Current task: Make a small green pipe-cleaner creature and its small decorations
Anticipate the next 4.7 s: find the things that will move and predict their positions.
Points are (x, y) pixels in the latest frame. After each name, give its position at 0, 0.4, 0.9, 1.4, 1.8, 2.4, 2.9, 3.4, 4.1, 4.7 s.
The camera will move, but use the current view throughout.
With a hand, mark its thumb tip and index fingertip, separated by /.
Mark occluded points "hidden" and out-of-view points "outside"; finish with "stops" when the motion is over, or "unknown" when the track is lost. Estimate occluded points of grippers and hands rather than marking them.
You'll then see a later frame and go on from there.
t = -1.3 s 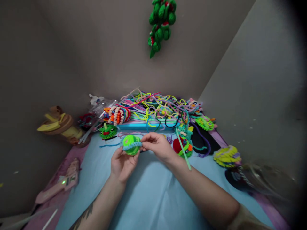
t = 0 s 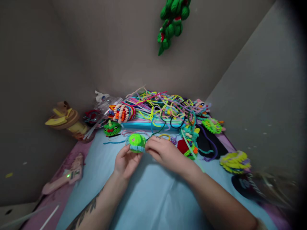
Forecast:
left hand: (132, 144)/(133, 140) (131, 143)/(132, 137) (131, 143)/(133, 138) (130, 144)/(131, 138) (129, 144)/(129, 141) (127, 152)/(130, 137) (128, 150)/(131, 138) (128, 146)/(129, 136) (129, 145)/(130, 136) (131, 144)/(132, 135)
right hand: (148, 150)/(145, 153) (145, 152)/(143, 153) (145, 154)/(145, 154) (144, 151)/(146, 147) (145, 144)/(146, 144) (146, 146)/(148, 148) (146, 150)/(147, 149) (142, 145)/(143, 141) (145, 143)/(144, 144) (146, 141)/(144, 145)

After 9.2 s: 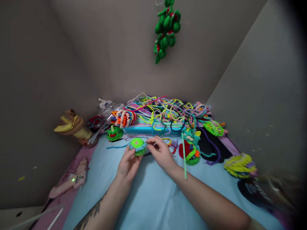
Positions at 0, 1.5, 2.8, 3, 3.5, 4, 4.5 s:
green pipe-cleaner creature with light blue trim: (138, 146) (141, 151) (143, 153) (143, 153) (144, 153) (139, 151) (139, 153)
left hand: (136, 148)/(132, 140) (143, 151)/(137, 147) (145, 153)/(140, 148) (147, 153)/(141, 147) (143, 149)/(141, 148) (138, 149)/(135, 148) (141, 151)/(136, 148)
right hand: (148, 145)/(147, 143) (147, 150)/(144, 151) (148, 153)/(146, 155) (147, 152)/(146, 153) (151, 140)/(147, 143) (147, 148)/(144, 147) (148, 147)/(145, 147)

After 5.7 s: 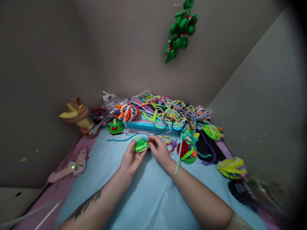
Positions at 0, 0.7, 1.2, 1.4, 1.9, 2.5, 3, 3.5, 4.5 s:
green pipe-cleaner creature with light blue trim: (141, 144) (141, 143) (142, 145) (141, 145) (140, 142) (140, 146) (142, 144) (140, 143) (134, 141)
left hand: (136, 142)/(138, 139) (134, 141)/(139, 137) (135, 142)/(139, 139) (135, 142)/(139, 139) (135, 140)/(136, 138) (144, 144)/(138, 141) (145, 147)/(136, 140) (146, 146)/(134, 136) (134, 139)/(128, 136)
right hand: (150, 143)/(147, 140) (151, 143)/(147, 141) (151, 144)/(147, 142) (151, 144)/(146, 143) (149, 145)/(147, 139) (148, 147)/(144, 144) (151, 142)/(147, 142) (149, 143)/(146, 144) (159, 138)/(157, 133)

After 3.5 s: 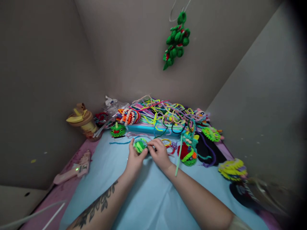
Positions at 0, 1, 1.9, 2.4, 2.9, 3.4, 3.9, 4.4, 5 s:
green pipe-cleaner creature with light blue trim: (141, 145) (135, 143) (131, 142) (134, 145) (128, 141) (137, 140) (139, 140) stops
pink hot glue gun: (77, 169) (77, 169) (75, 166) (94, 144) (150, 114) (171, 152) (162, 159) (164, 157) (158, 162)
left hand: (147, 148)/(135, 139) (136, 141)/(130, 138) (130, 142)/(129, 139) (133, 143)/(132, 140) (126, 136)/(127, 136) (139, 143)/(132, 134) (142, 145)/(134, 134) (141, 144)/(134, 135) (140, 143)/(133, 135)
right hand: (149, 146)/(147, 146) (159, 140)/(157, 135) (51, 186)/(60, 183) (71, 160)/(74, 163) (132, 141)/(143, 132) (157, 160)/(156, 154) (152, 167)/(150, 160) (153, 164)/(152, 158) (153, 163)/(150, 158)

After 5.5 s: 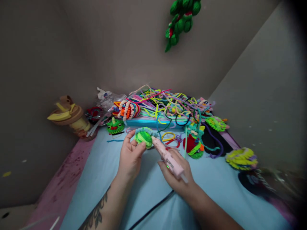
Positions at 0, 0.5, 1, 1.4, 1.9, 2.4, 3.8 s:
green pipe-cleaner creature with light blue trim: (145, 137) (144, 137) (139, 134) (153, 142) (153, 142) (151, 141) (146, 142)
pink hot glue gun: (168, 160) (169, 159) (175, 154) (187, 152) (178, 157) stops
left hand: (146, 142)/(137, 132) (146, 142)/(136, 132) (140, 139)/(130, 129) (156, 148)/(144, 134) (156, 148)/(145, 134) (155, 148)/(144, 134) (155, 147)/(139, 134)
right hand: (162, 161)/(162, 161) (162, 161)/(161, 162) (165, 163)/(163, 160) (171, 154)/(173, 138) (164, 160)/(166, 145) (162, 160)/(164, 145) (164, 163)/(167, 136)

